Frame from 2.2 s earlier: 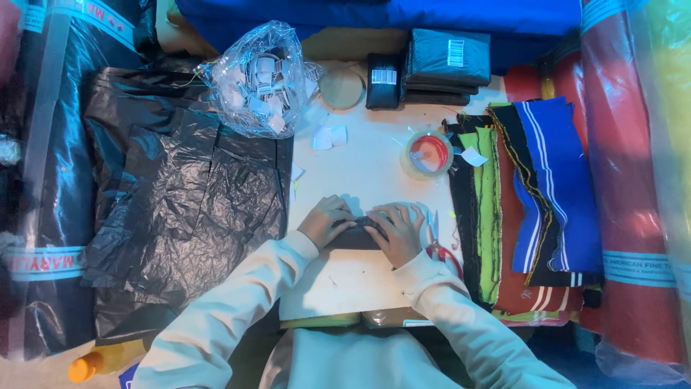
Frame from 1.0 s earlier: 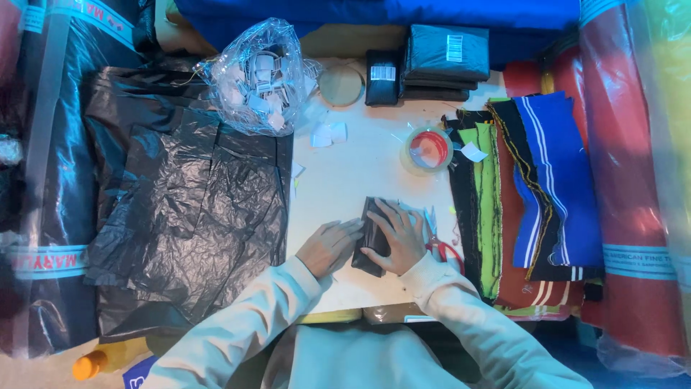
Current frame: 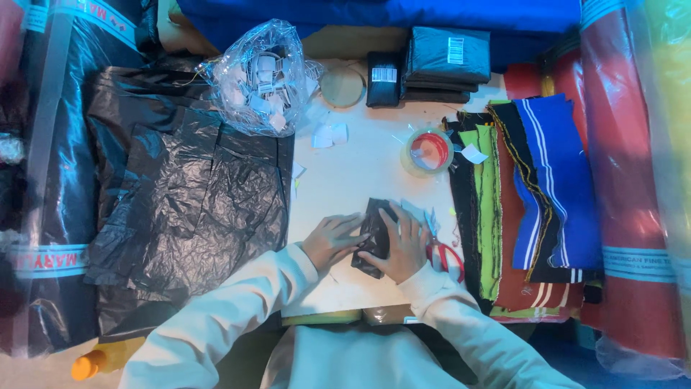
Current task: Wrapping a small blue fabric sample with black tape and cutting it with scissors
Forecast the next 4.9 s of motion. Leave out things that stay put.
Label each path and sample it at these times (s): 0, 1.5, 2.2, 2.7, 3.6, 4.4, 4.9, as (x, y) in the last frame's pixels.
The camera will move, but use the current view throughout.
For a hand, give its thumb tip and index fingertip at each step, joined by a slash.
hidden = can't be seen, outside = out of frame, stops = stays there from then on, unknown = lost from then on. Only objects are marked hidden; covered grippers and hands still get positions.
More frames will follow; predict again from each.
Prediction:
small black plastic-wrapped packet: (375, 238) (373, 213) (373, 214) (370, 214) (368, 222) stops
left hand: (359, 249)/(368, 236) (352, 241)/(366, 214) (357, 219)/(347, 216) (365, 221)/(359, 223) (364, 208)/(366, 199) (361, 212)/(358, 212) (366, 227)/(359, 216)
right hand: (359, 254)/(381, 211) (361, 232)/(358, 197) (358, 233)/(355, 194) (360, 236)/(353, 189) (377, 206)/(378, 208) (373, 211)/(369, 210) (381, 219)/(375, 212)

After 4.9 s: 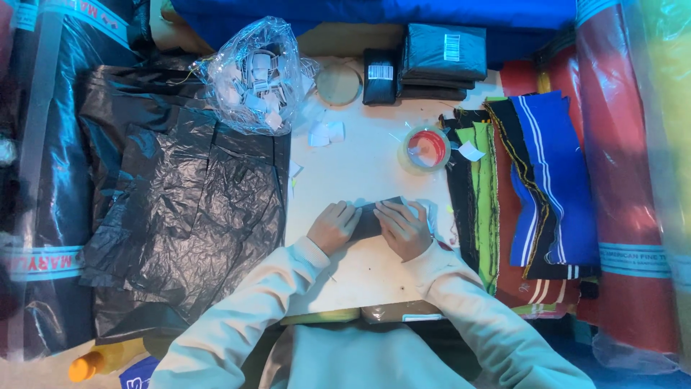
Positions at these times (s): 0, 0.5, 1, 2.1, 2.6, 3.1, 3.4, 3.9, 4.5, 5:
small black plastic-wrapped packet: (367, 220) (370, 218) (371, 218) (377, 224) (381, 220) stops
red-handled scissors: (438, 242) (438, 242) (438, 242) (438, 242) (436, 241) (435, 241) (451, 242) (436, 225) stops
left hand: (364, 226)/(357, 214) (370, 234)/(364, 214) (371, 235)/(363, 218) (376, 223)/(372, 219) (372, 223)/(377, 221) (372, 223)/(376, 222) stops
right hand: (379, 218)/(373, 211) (380, 221)/(378, 216) (380, 218)/(381, 217) (386, 214)/(385, 217) (430, 246)/(446, 246) (428, 265)/(445, 254) (439, 254)/(446, 238) (436, 224)/(421, 231) (426, 243)/(440, 235) (439, 224)/(425, 232)

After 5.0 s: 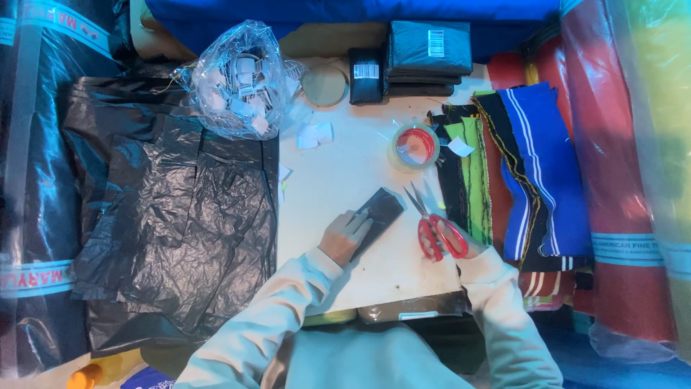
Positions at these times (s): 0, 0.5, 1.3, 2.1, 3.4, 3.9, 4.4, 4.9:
red-handled scissors: (431, 223) (418, 199) (416, 196) (414, 239) (442, 236) stops
left hand: (366, 223)/(366, 228) (366, 223)/(366, 227) (367, 222)/(366, 228) (371, 220)/(384, 219) (380, 230)/(380, 226) (372, 224)/(372, 228) (367, 223)/(371, 221) (362, 220)/(363, 219)
right hand: (431, 222)/(419, 230) (425, 191)/(405, 211) (414, 188)/(414, 216) (402, 242)/(408, 239) (395, 223)/(394, 205) (388, 209)/(390, 206) (386, 202)/(389, 202) (388, 194)/(390, 197)

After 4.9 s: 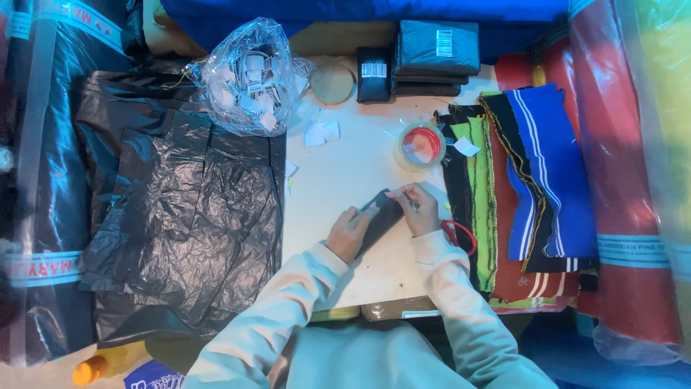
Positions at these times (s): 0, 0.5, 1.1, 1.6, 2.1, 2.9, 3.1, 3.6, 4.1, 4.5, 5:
small black plastic-wrapped packet: (378, 220) (378, 220) (377, 220) (377, 219) (377, 217) (377, 217) (378, 218) (370, 224) (365, 233) stops
left hand: (367, 216)/(368, 215) (373, 219)/(376, 217) (375, 218)/(372, 222) (375, 220)/(374, 221) (375, 218)/(374, 218) (375, 217)/(370, 224) (374, 219)/(369, 225) (349, 233)/(344, 219) (359, 202)/(352, 185) (359, 199)/(356, 181) (367, 226)/(360, 222)
right hand: (394, 191)/(396, 194) (382, 200)/(387, 202) (379, 201)/(388, 204) (378, 202)/(395, 204) (383, 213)/(374, 200) (377, 225)/(379, 220) (379, 223)/(375, 204) (377, 224)/(378, 205) (365, 246)/(383, 220) (363, 243)/(370, 213) (388, 213)/(381, 196)

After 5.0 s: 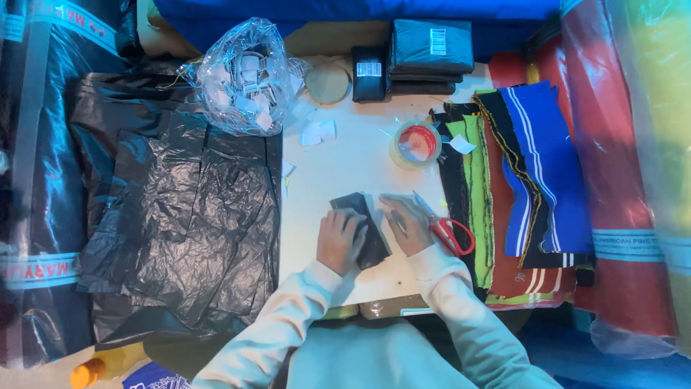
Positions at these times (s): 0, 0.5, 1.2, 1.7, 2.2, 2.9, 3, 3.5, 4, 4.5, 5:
small black plastic-wrapped packet: (362, 230) (364, 228) (367, 228) (363, 228) (360, 227) (363, 219) (361, 219) (359, 218) (362, 220) (368, 216) (368, 210)
left hand: (366, 224)/(359, 220) (371, 237)/(367, 215) (364, 218)/(363, 207) (361, 218)/(358, 201) (354, 212)/(356, 202) (352, 217)/(351, 206) (353, 216)/(349, 204) (351, 217)/(337, 205) (353, 217)/(350, 210) (352, 215)/(347, 207) (350, 216)/(348, 215)
right hand: (387, 211)/(379, 194) (371, 206)/(377, 206) (371, 203)/(374, 209) (366, 206)/(372, 211) (361, 236)/(365, 215) (368, 207)/(369, 206) (366, 207)/(368, 206) (363, 215)/(365, 208) (364, 219)/(363, 211) (361, 225)/(364, 214) (364, 217)/(364, 211)

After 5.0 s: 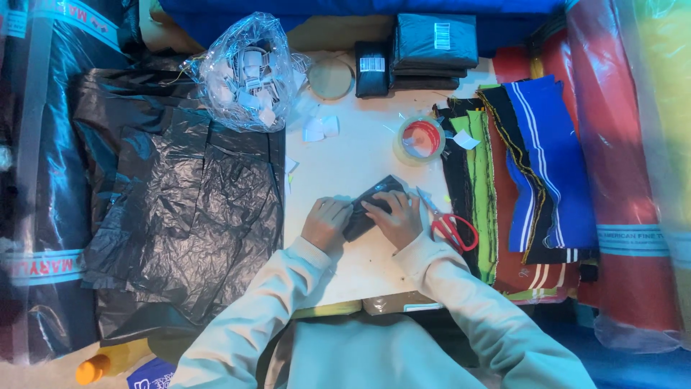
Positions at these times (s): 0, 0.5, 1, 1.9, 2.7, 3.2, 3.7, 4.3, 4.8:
left hand: (353, 212)/(350, 212) (356, 231)/(359, 215) (356, 231)/(359, 223) (361, 232)/(358, 225) (356, 238)/(357, 228) stops
right hand: (366, 213)/(366, 207) (368, 218)/(365, 199) (370, 218)/(362, 203) (425, 149)/(428, 143) (411, 153)/(417, 143) (414, 150)/(427, 140) (409, 151)/(413, 154) (362, 197)/(367, 200) (359, 199)/(363, 201)

